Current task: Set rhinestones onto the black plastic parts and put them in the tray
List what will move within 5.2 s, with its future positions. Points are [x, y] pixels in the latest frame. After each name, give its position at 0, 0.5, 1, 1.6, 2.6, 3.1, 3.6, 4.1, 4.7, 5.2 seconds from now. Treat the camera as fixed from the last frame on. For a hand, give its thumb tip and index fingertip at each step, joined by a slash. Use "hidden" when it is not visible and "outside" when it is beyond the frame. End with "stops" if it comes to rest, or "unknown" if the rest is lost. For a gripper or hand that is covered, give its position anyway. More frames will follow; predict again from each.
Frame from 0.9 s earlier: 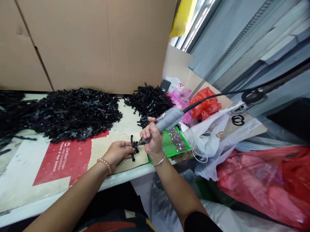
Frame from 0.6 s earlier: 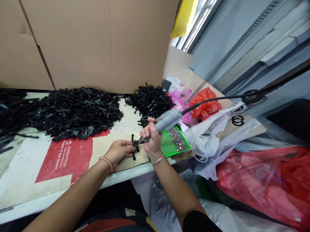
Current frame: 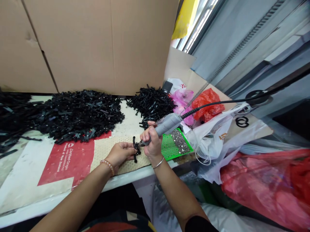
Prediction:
gray electric screwdriver: [163, 128] [163, 130] [162, 132] [162, 131] [164, 131] [161, 133] [162, 134] [161, 135] [161, 132] [159, 129]
right hand: [151, 127]/[149, 125] [150, 129]/[149, 126] [148, 131]/[148, 128] [148, 130]/[148, 127] [150, 131]/[149, 127] [146, 133]/[146, 130] [146, 135]/[146, 130] [144, 135]/[145, 131] [145, 132]/[146, 129] [142, 131]/[143, 129]

